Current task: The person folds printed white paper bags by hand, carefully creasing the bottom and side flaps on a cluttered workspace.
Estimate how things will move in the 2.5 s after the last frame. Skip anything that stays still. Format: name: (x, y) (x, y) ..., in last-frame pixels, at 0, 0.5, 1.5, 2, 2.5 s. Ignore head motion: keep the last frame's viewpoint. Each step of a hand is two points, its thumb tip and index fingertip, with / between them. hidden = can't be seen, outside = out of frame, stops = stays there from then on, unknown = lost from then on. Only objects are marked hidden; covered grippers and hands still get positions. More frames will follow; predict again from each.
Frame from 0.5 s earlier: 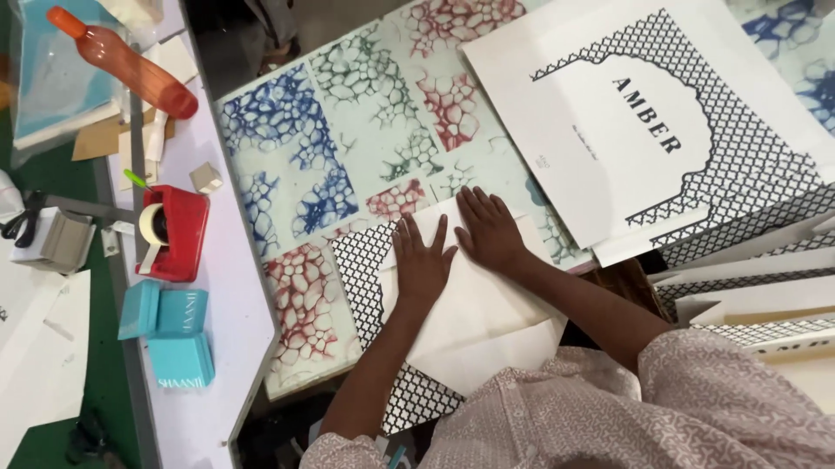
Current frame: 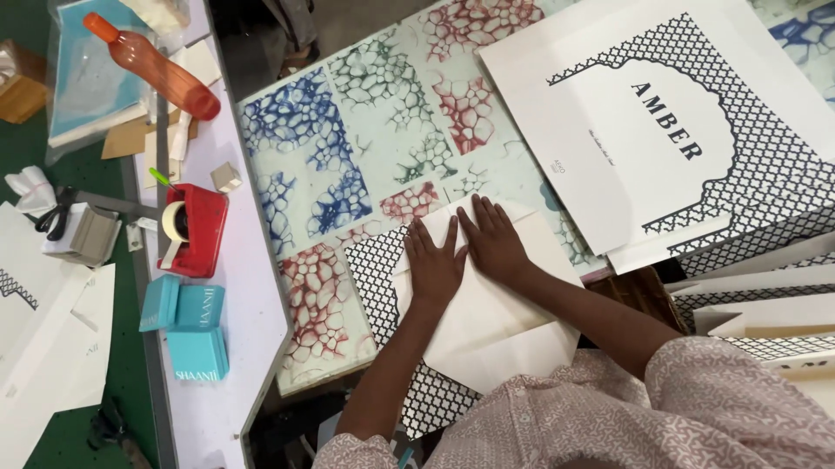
white paper bag with black lattice print: (462, 317) (461, 308) (467, 295) (451, 282) (443, 255)
left hand: (467, 246)/(453, 216) (455, 249)/(448, 213) (462, 261)/(447, 228) (401, 211)/(397, 212) (368, 220)/(367, 231)
right hand: (468, 238)/(462, 205) (467, 246)/(455, 216) (486, 233)/(489, 199) (480, 255)/(473, 232) (477, 291)/(474, 280)

